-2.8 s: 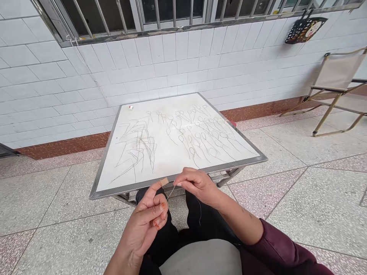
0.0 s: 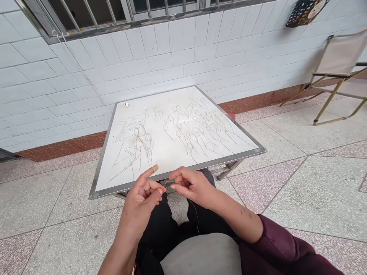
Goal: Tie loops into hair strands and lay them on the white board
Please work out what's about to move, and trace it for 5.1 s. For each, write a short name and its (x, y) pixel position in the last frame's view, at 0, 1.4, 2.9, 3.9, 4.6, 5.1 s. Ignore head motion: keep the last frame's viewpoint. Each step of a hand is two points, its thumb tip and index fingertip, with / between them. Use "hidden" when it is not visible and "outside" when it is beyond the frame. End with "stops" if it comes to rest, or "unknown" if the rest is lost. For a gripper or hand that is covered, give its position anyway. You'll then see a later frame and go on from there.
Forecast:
thin hair strand: (170, 184) (166, 184) (163, 186) (163, 194) (157, 201) (157, 195)
left hand: (164, 186)/(157, 167) (163, 181)/(159, 163) (162, 180)/(161, 164) (160, 186)/(163, 181) (143, 185)/(145, 183) (149, 186)/(153, 181)
right hand: (172, 187)/(170, 182) (171, 186)/(168, 190) (167, 191)/(166, 196) (164, 195)/(164, 202) (165, 209)/(167, 215) (161, 198)/(159, 203)

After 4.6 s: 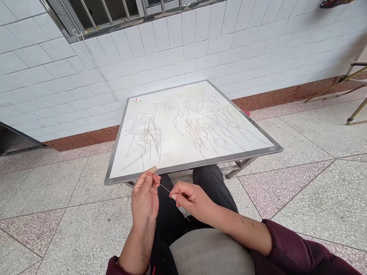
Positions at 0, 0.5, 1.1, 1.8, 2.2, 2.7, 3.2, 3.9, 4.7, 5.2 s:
left hand: (153, 172)/(154, 171) (158, 173)/(161, 170) (158, 173)/(160, 173) (159, 173)/(161, 170) (159, 173)/(161, 175) (158, 173)/(160, 174) (162, 176)/(161, 173) (163, 177)/(161, 170) (163, 178)/(163, 172) (164, 178)/(163, 172)
right hand: (172, 196)/(174, 202) (169, 186)/(167, 190) (168, 186)/(166, 187) (170, 186)/(167, 187) (169, 184)/(166, 186) (168, 184)/(167, 189) (171, 187)/(167, 190) stops

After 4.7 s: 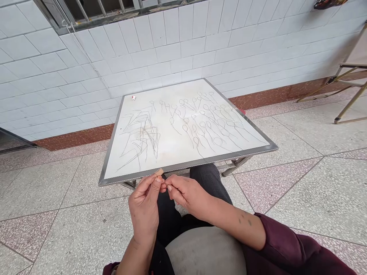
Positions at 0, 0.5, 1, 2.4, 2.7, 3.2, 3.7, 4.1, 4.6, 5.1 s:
thin hair strand: (165, 184) (165, 183) (165, 184) (163, 185) (162, 186) (163, 189) (161, 190) (161, 191) (159, 190) (160, 193)
left hand: (160, 179)/(160, 173) (161, 179)/(161, 173) (160, 179)/(159, 173) (156, 177)/(156, 172) (152, 176)/(151, 175) (156, 177)/(156, 174) (151, 175)/(151, 173) (149, 175)/(149, 175) (143, 175)/(144, 175) (143, 176)/(143, 173)
right hand: (170, 188)/(166, 193) (170, 188)/(167, 194) (170, 188)/(168, 195) (169, 192)/(166, 196) (168, 193)/(165, 201) (167, 193)/(164, 202) (165, 197)/(162, 204) (167, 198)/(162, 204) (168, 201)/(162, 204) (169, 204)/(172, 213)

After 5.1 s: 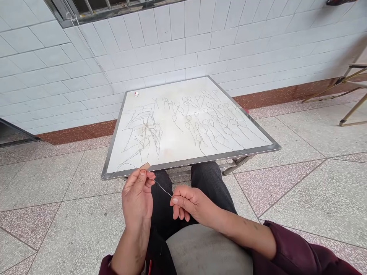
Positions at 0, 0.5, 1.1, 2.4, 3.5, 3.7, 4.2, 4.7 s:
thin hair strand: (162, 188) (163, 188) (164, 190) (158, 183) (164, 126) (163, 124) (167, 124) (167, 124)
left hand: (146, 170)/(145, 168) (145, 170)/(144, 167) (145, 169)/(144, 169) (146, 169)/(147, 168) (161, 173)/(164, 170) (159, 167)/(162, 166) (166, 159)/(167, 160) (178, 151)/(177, 152)
right hand: (172, 198)/(174, 207) (173, 198)/(173, 206) (177, 200)/(179, 212) (164, 194)/(166, 194) (166, 131)/(167, 132) (165, 132)/(166, 132) (179, 129)/(178, 130) (173, 126)/(175, 124)

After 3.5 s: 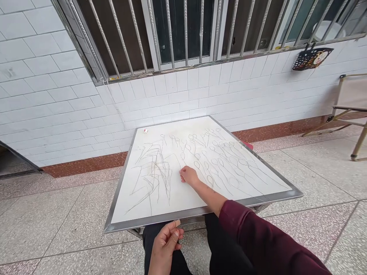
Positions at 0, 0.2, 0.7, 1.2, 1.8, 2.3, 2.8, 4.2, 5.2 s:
thin looped hair strand: (183, 159) (183, 159) (183, 159) (186, 161) (198, 189) (196, 184) (196, 195) (211, 223) (211, 221)
left hand: (180, 229)/(180, 222) (177, 221)/(178, 216) (184, 211)/(183, 209) (197, 200)/(194, 200) (192, 175)/(186, 171) (203, 184)/(184, 171) (198, 195)/(187, 182) (214, 225)/(204, 199) (215, 219)/(210, 199)
right hand: (178, 171)/(179, 171) (177, 171)/(178, 171) (191, 168)/(190, 169) (185, 166)/(187, 163) (202, 194)/(204, 194) (201, 180)/(198, 183) (200, 194)/(201, 196) (216, 213)/(216, 219) (217, 211)/(216, 218)

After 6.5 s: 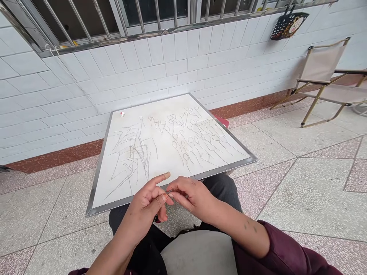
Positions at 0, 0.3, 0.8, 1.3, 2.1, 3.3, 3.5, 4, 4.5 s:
thin looped hair strand: (168, 192) (168, 189) (171, 188) (176, 182) (177, 181) (172, 185) stops
left hand: (167, 192)/(168, 175) (165, 189)/(162, 170) (166, 190)/(166, 172) (169, 190)/(175, 174) (169, 186)/(177, 169) (171, 180)/(168, 164) (170, 181)/(168, 166) (171, 175)/(170, 161) (169, 177)/(170, 161)
right hand: (172, 193)/(170, 196) (174, 189)/(172, 191) (178, 187)/(174, 188) (181, 182)/(178, 185) (181, 180)/(178, 184) (175, 190)/(173, 188) (175, 190)/(171, 192) (178, 184)/(176, 186) (175, 186)/(173, 186)

